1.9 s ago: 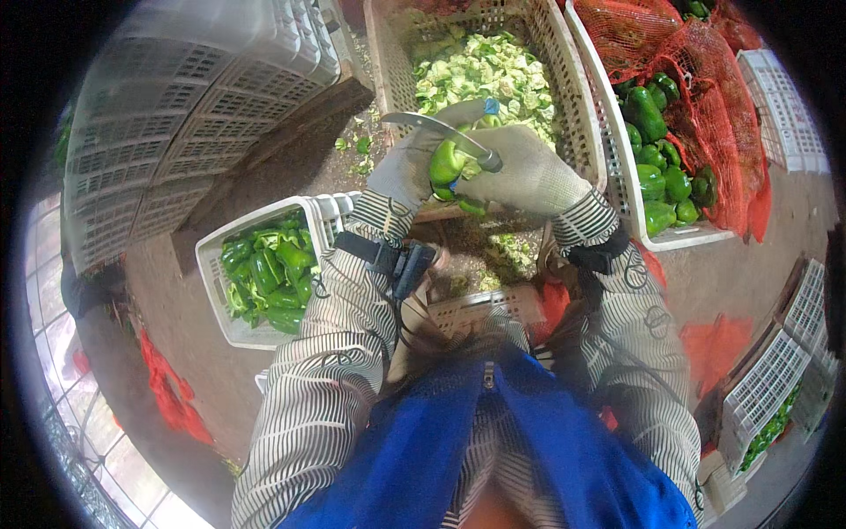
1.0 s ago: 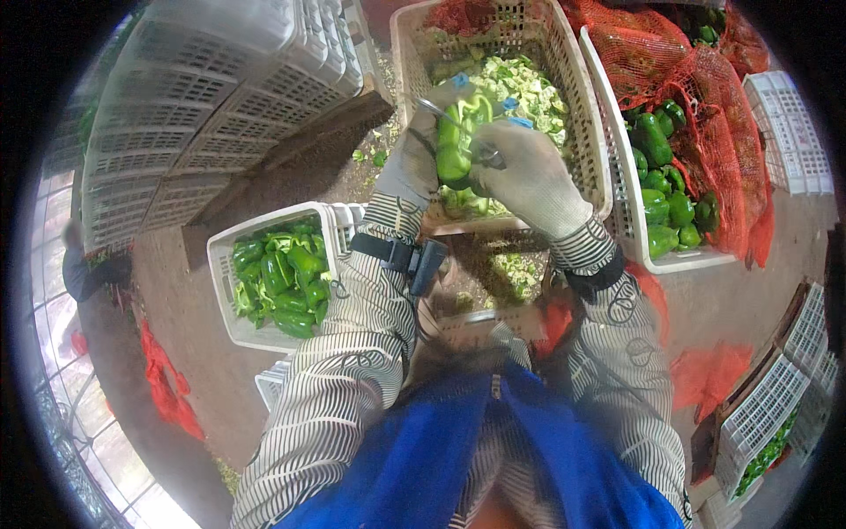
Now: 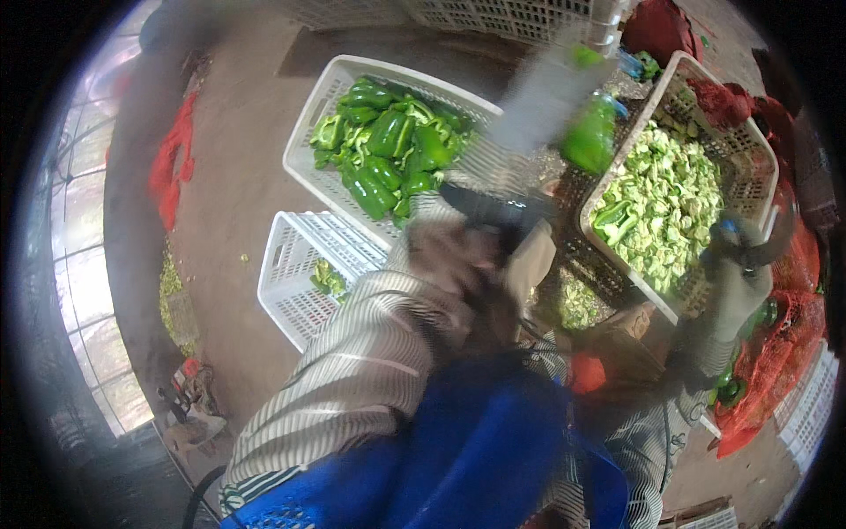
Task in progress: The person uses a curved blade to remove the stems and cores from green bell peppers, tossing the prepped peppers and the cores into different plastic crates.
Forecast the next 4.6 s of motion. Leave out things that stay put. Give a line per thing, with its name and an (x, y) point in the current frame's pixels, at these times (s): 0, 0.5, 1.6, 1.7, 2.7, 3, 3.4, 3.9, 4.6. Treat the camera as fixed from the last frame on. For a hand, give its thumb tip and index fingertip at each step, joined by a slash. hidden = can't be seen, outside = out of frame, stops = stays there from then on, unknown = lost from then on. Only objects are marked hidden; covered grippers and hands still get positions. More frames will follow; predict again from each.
curved knife: (775, 241) (689, 217) hidden hidden hidden hidden hidden hidden hidden
left hand: (623, 77)/(588, 43) (476, 160)/(472, 144) (325, 149)/(305, 129) (329, 149)/(308, 133) (448, 106)/(424, 85) (376, 126)/(359, 123) (366, 122)/(361, 125) (431, 200)/(424, 165) (368, 150)/(361, 138)
right hand: (723, 236)/(728, 213) (678, 237)/(678, 236) (642, 229)/(647, 225) (642, 227)/(648, 224) (639, 212)/(647, 211) (662, 223)/(669, 221) (658, 227)/(661, 220) (660, 224)/(667, 225) (659, 240)/(667, 230)

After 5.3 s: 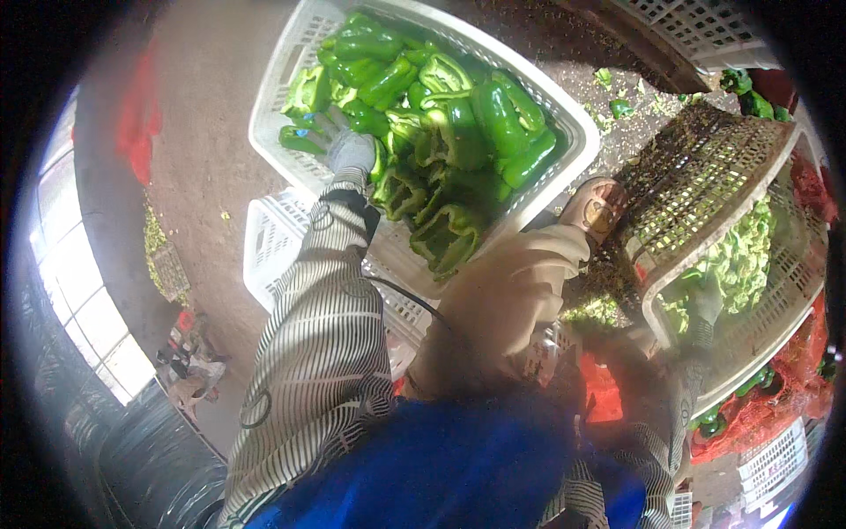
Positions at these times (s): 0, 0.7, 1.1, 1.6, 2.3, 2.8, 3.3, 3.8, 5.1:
curved knife: hidden (778, 377) (767, 470) (779, 414) (782, 408) (781, 405) (768, 398) (781, 405) hidden
green pepper half: (682, 284) (753, 380) (733, 500) (760, 429) (759, 438) (764, 414) (765, 385) (765, 408) (737, 159)
left hand: (364, 131)/(333, 108) (607, 152)/(594, 73) (708, 479)/(774, 461) (780, 412)/(778, 376) (743, 426)/(782, 407) (779, 367)/(782, 361) (775, 359)/(781, 346) (778, 387)/(785, 366) (709, 240)/(740, 134)
right hand: (697, 283)/(704, 276) (754, 372)/(747, 368) (747, 474)/(730, 460) (743, 435)/(758, 401) (750, 417)/(759, 395) (757, 405)/(771, 394) (760, 400)/(778, 394) (763, 404)/(774, 389) (736, 381)/(749, 354)

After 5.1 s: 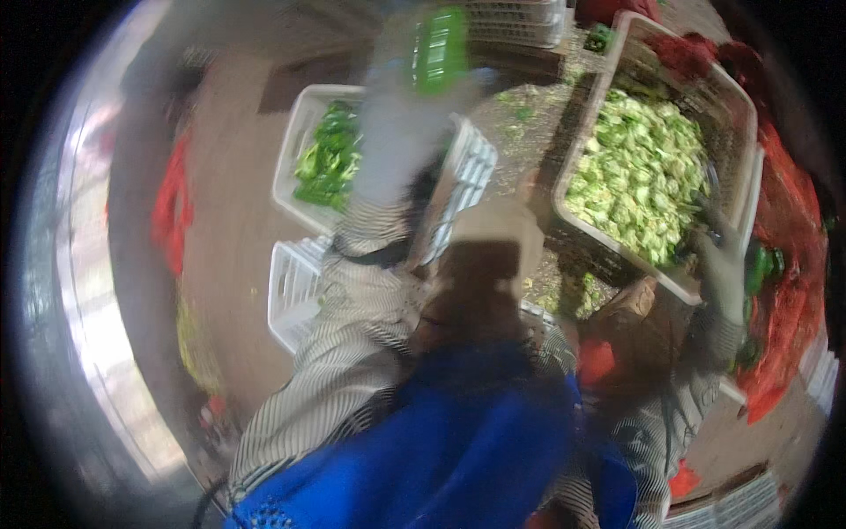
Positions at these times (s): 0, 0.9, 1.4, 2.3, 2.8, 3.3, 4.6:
curved knife: hidden (754, 271) (755, 278) (782, 259) (730, 217) (627, 244) (589, 242)
green bell pepper: hidden (743, 254) (742, 265) (759, 261) (662, 246) (608, 236) (603, 216)
left hand: (473, 93)/(430, 42) (684, 184)/(714, 161) (660, 240)/(688, 231) (659, 238)/(692, 226) (661, 277)/(658, 218) (600, 261)/(605, 202) (610, 227)/(594, 167)
right hand: (696, 227)/(696, 200) (740, 278)/(747, 275) (736, 275)/(738, 269) (764, 258)/(766, 256) (701, 258)/(707, 221) (619, 275)/(616, 276) (589, 254)/(586, 256)

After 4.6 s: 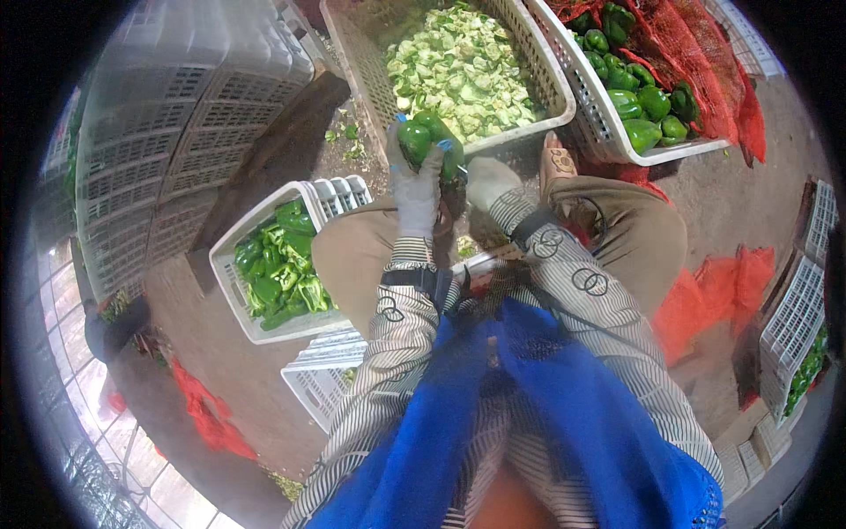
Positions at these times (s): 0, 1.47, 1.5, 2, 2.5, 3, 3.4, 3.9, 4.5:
curved knife: (463, 171) (406, 51) (406, 50) (430, 49) outside outside (434, 15) (405, 83) (449, 1)
green bell pepper: (431, 145) (427, 69) (426, 66) (429, 81) (410, 67) (435, 78) (385, 54) (402, 74) (401, 77)
left hand: (444, 147)/(394, 122) (461, 91)/(426, 55) (460, 89)/(427, 53) (456, 86)/(429, 54) (415, 73)/(416, 45) (419, 82)/(437, 50) (353, 49)/(379, 28) (409, 67)/(400, 40) (384, 53)/(413, 36)
right hand: (470, 179)/(473, 182) (464, 66)/(463, 53) (464, 65)/(463, 52) (453, 69)/(424, 30) (464, 30)/(460, 9) (473, 10)/(462, 4) (427, 59)/(414, 24) (422, 98)/(413, 64) (440, 63)/(434, 70)

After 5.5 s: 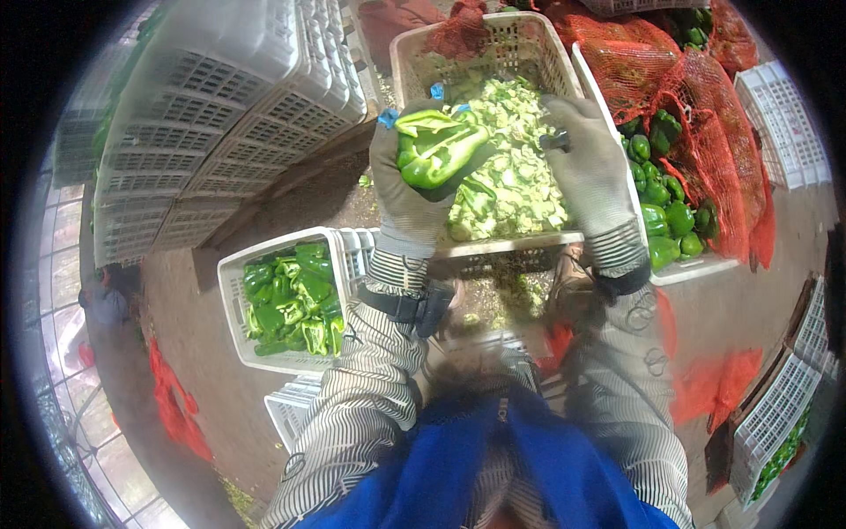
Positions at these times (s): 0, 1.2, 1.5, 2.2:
curved knife: (554, 132) (561, 120) (593, 95) hidden
green bell pepper: (439, 149) (490, 170) (220, 229) hidden
left hand: (397, 124)/(437, 105) (467, 136)/(480, 123) (244, 224)/(228, 212) (281, 308)/(260, 289)
right hand: (535, 141)/(534, 113) (543, 131)/(537, 105) (589, 120)/(588, 99) (490, 197)/(500, 187)

